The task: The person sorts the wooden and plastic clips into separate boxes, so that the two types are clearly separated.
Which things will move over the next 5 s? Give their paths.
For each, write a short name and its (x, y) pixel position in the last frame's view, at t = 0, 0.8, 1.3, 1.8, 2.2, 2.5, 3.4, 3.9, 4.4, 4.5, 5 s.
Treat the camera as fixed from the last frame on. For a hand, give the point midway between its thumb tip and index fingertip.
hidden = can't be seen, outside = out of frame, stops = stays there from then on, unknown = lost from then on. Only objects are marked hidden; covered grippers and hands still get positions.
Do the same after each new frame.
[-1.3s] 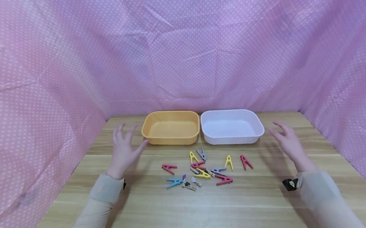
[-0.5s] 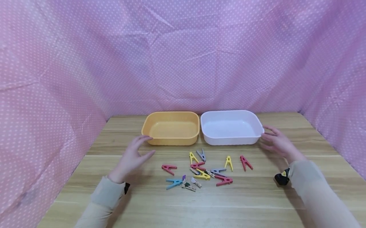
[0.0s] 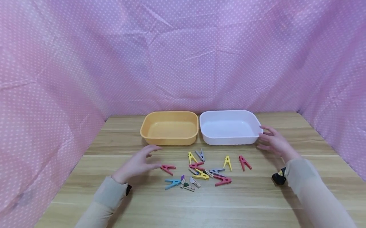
red plastic clothespin: (168, 168) (168, 168) (168, 169) (169, 169) (168, 167) (165, 163) (162, 149) (167, 138) (170, 131) (171, 130) (173, 125)
left hand: (160, 158) (168, 168) (169, 172) (168, 173) (168, 170) (166, 166) (162, 150) (165, 141) (171, 133) (171, 131) (173, 127)

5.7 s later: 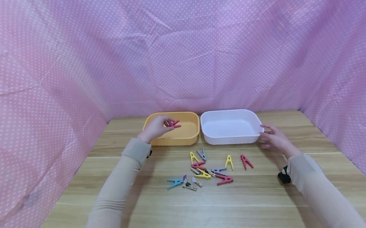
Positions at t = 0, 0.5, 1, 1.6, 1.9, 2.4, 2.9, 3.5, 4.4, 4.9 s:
left hand: (173, 127) (175, 128) (174, 127) (172, 130) (173, 132) (172, 137) (172, 144) (171, 154) (167, 161) (168, 166)

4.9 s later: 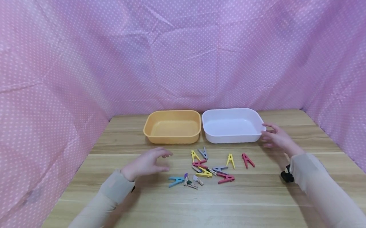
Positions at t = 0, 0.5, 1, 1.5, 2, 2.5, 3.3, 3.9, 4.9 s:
blue plastic clothespin: (177, 181) (177, 181) (177, 181) (177, 181) (177, 181) (177, 180) (175, 178) (174, 174) (177, 162)
left hand: (169, 164) (172, 171) (176, 179) (177, 184) (177, 184) (177, 183) (174, 181) (173, 177) (175, 165)

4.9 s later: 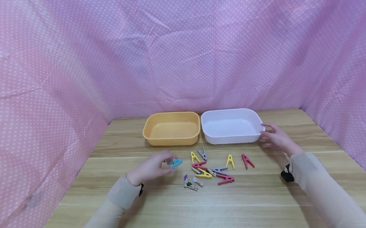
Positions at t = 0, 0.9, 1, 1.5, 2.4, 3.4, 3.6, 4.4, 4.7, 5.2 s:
blue plastic clothespin: (176, 163) (178, 149) (178, 146) (177, 145) (174, 135) (172, 129) (173, 127) (174, 121) hidden hidden
left hand: (174, 167) (177, 152) (177, 151) (177, 149) (173, 139) (171, 132) (172, 129) (173, 124) stops

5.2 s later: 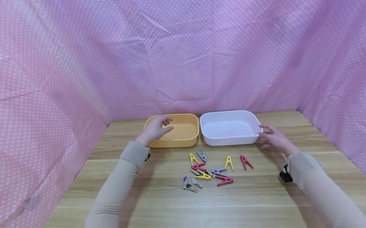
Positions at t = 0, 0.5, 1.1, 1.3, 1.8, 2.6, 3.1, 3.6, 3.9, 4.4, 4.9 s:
left hand: (171, 124) (172, 126) (174, 129) (174, 130) (175, 139) (177, 155) (176, 166) (178, 179) (182, 183) (187, 188) (187, 188)

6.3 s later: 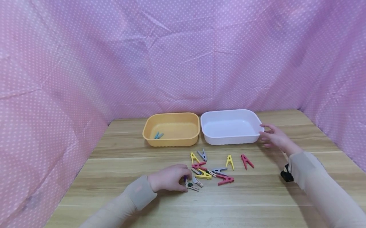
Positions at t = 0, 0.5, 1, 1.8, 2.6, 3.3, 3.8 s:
wooden clip with purple decoration: (186, 182) (184, 174) (183, 166) (193, 158) (205, 140) (204, 127) (208, 122)
left hand: (189, 188) (186, 177) (185, 166) (195, 159) (206, 141) (205, 128) (209, 124)

